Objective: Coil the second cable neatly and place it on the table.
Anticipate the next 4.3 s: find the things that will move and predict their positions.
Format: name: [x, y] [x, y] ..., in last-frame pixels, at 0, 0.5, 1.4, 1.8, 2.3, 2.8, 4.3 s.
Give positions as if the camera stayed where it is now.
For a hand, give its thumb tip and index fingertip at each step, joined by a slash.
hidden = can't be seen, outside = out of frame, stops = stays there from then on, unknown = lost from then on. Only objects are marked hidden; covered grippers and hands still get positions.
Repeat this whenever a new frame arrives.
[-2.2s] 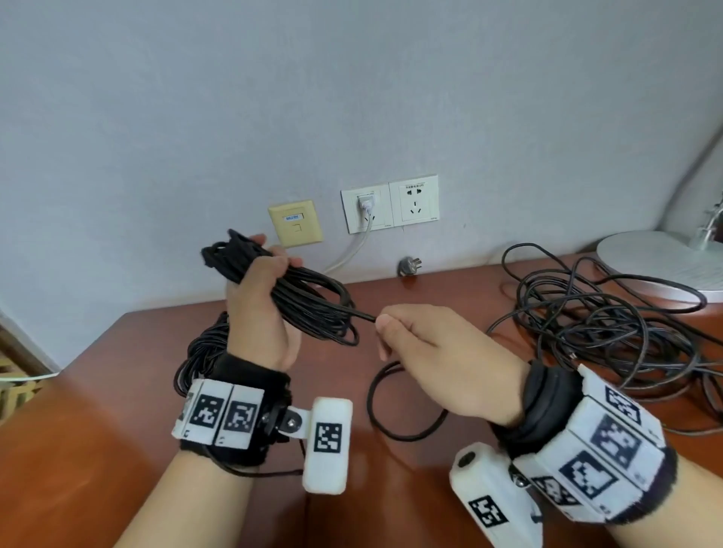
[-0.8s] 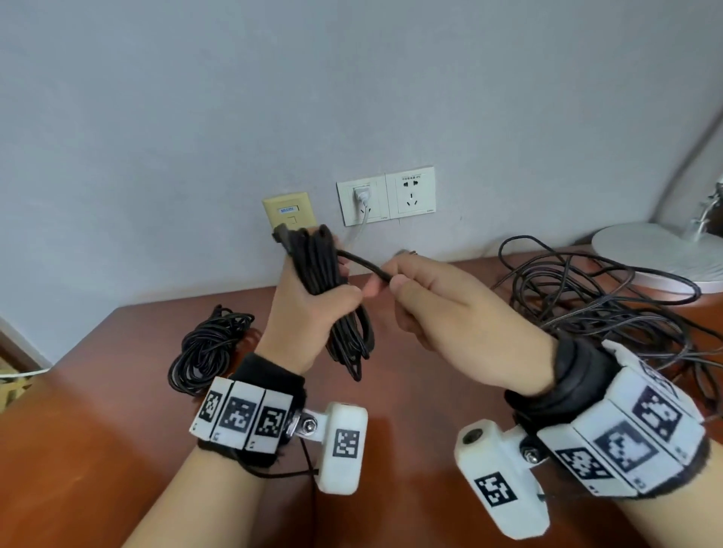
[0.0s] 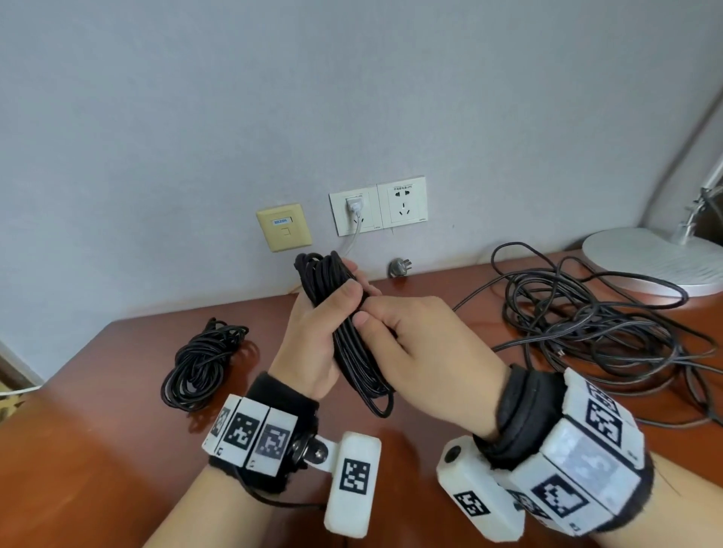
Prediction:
coiled black cable: [345, 328] [270, 301] [361, 340] [365, 334] [297, 299] [339, 323] [308, 323]
left hand: [372, 289]/[361, 273] [244, 256]/[248, 267] [389, 324]/[402, 283] [398, 340]/[398, 309] [325, 283]/[305, 268] [357, 291]/[363, 284] [302, 280]/[327, 249]
right hand: [355, 313]/[375, 348] [344, 344]/[364, 367] [408, 310]/[395, 297] [406, 300]/[389, 256] [399, 273]/[388, 301] [372, 302]/[383, 335] [392, 339]/[388, 331]

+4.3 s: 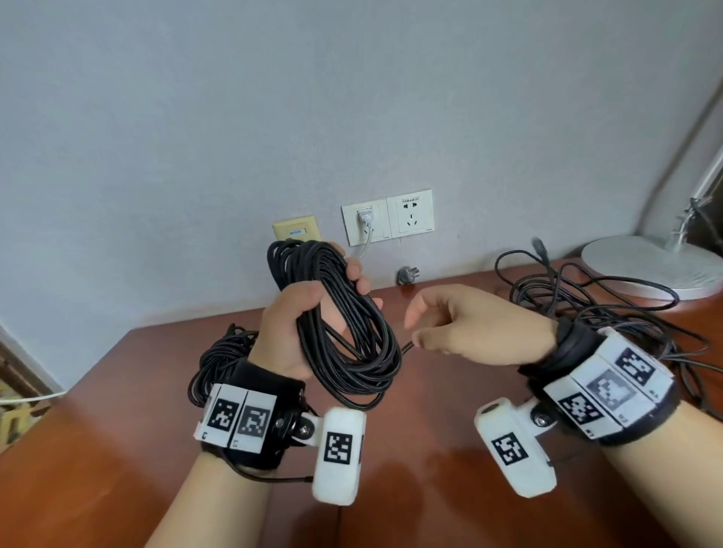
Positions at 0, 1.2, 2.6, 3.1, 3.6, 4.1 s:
coiled black cable: [336, 322] [364, 316] stops
left hand: [337, 282]/[352, 256] [391, 317]/[383, 291] [364, 289]/[360, 275] [366, 281]/[348, 272] [378, 289]/[356, 274] [370, 277]/[359, 275]
right hand: [409, 338]/[405, 330] [420, 298]/[412, 275] [390, 307]/[405, 340] [382, 329]/[386, 337] [373, 355]/[398, 353] [388, 300]/[383, 325]

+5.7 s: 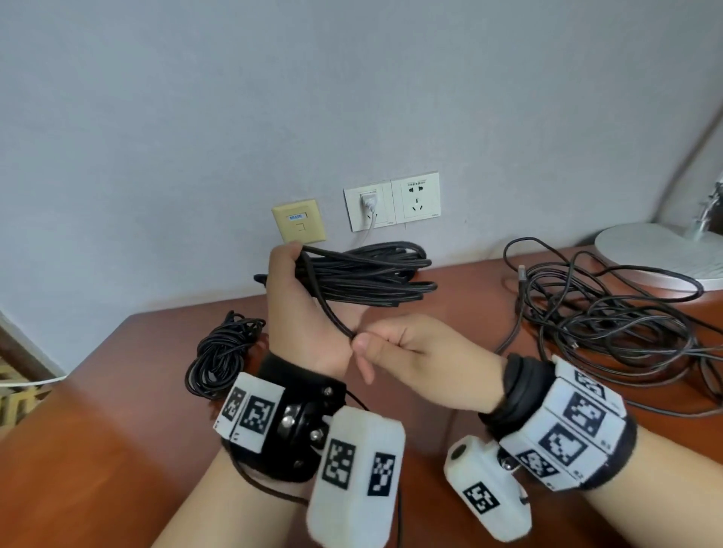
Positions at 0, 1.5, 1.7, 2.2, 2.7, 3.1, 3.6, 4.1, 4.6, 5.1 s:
coiled black cable: [356, 273] [357, 267] [370, 261] [370, 307] [381, 312] [362, 297] [385, 323] [389, 335] [399, 344] [408, 357]
left hand: [341, 232]/[323, 247] [316, 234]/[335, 244] [319, 234]/[343, 246] [337, 235]/[328, 248] [398, 273]/[390, 261] [370, 254]/[356, 248] [382, 268]/[386, 274] [369, 258]/[380, 278] [377, 267]/[383, 299] [400, 276]/[415, 282]
right hand: [351, 336]/[367, 379] [362, 308]/[355, 336] [366, 304]/[355, 333] [381, 310]/[397, 334] [431, 262]/[437, 291] [416, 303]/[399, 311] [424, 315]/[427, 313] [441, 270]/[433, 266] [412, 316]/[418, 324] [398, 315]/[399, 295]

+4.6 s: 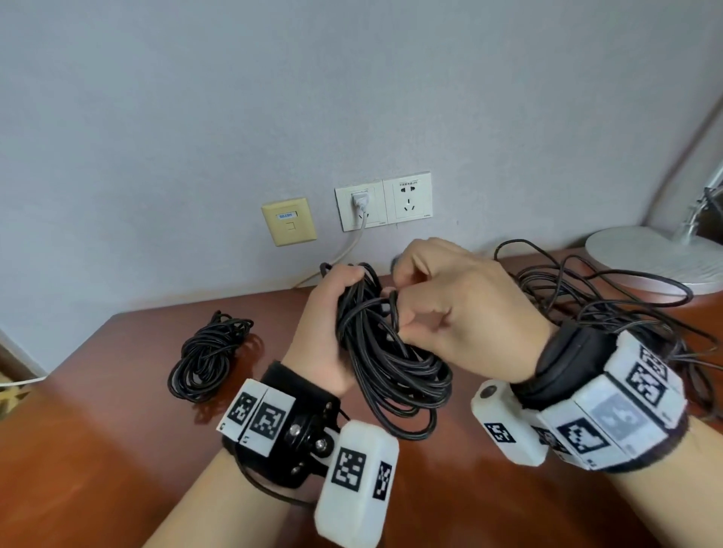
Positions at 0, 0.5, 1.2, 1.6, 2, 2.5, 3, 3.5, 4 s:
coiled black cable: [386, 348] [396, 362] [387, 369] [375, 353] [367, 335] [388, 306] [389, 291] [388, 307] [404, 300]
left hand: [365, 268]/[370, 302] [388, 278]/[404, 285] [382, 283]/[404, 334] [370, 273]/[377, 295] [353, 258]/[358, 272] [357, 252]/[387, 264] [367, 263]/[368, 252] [380, 308]/[401, 282] [356, 277]/[380, 280]
right hand: [400, 320]/[406, 328] [386, 318]/[387, 297] [411, 302]/[404, 332] [426, 272]/[424, 289] [402, 278]/[387, 321] [388, 315]/[372, 327] [402, 283]/[407, 292] [402, 292]/[394, 288] [398, 278]/[399, 281]

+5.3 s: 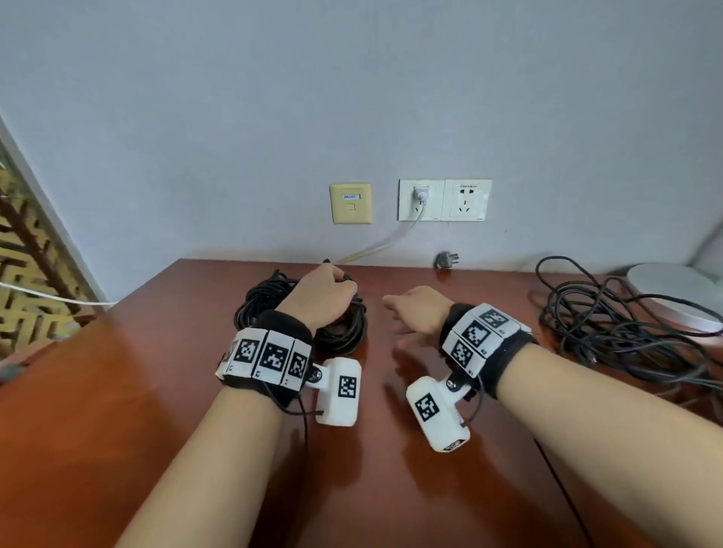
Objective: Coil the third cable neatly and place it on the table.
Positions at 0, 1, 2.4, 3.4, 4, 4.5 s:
loose tangled black cable: [619, 328] [641, 337] [613, 324] [618, 332] [609, 322] [628, 317]
left hand: [357, 281]/[350, 270] [579, 337]/[582, 320] [538, 277]/[543, 268] [576, 372]/[581, 353] [562, 379]/[558, 373] [517, 250]/[528, 258]
right hand: [383, 303]/[391, 314] [618, 361]/[609, 344] [580, 404]/[584, 397] [625, 330]/[620, 324] [610, 310]/[622, 319] [571, 279]/[559, 309]

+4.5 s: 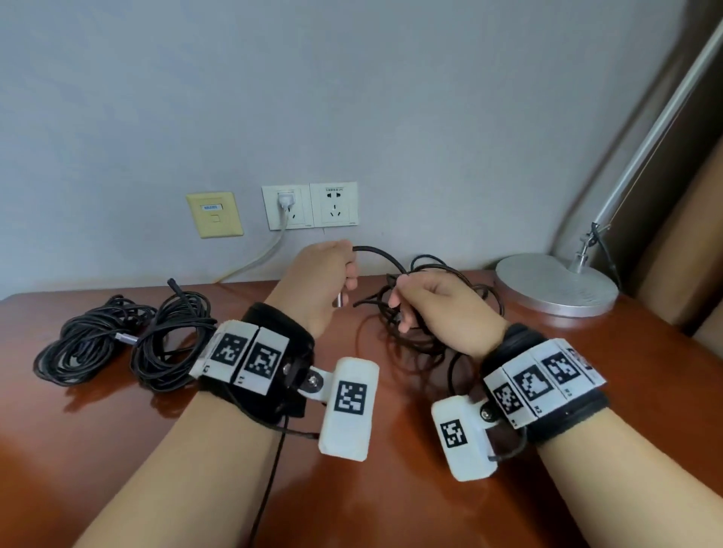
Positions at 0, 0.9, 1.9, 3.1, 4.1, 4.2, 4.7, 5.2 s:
loose tangled black cable: [435, 307] [437, 295] [446, 294] [428, 289] [440, 288] [435, 290] [469, 274] [437, 289]
left hand: [348, 249]/[353, 256] [291, 221]/[278, 244] [394, 322]/[388, 331] [322, 286]/[325, 296] [378, 331]/[389, 322] [370, 319]/[373, 330] [327, 294]/[329, 287] [364, 317]/[368, 326]
right hand: [400, 274]/[392, 306] [398, 298]/[396, 323] [394, 317]/[398, 336] [416, 303]/[406, 303] [402, 329]/[388, 322] [400, 328]/[388, 321] [449, 298]/[440, 298] [404, 315]/[391, 314]

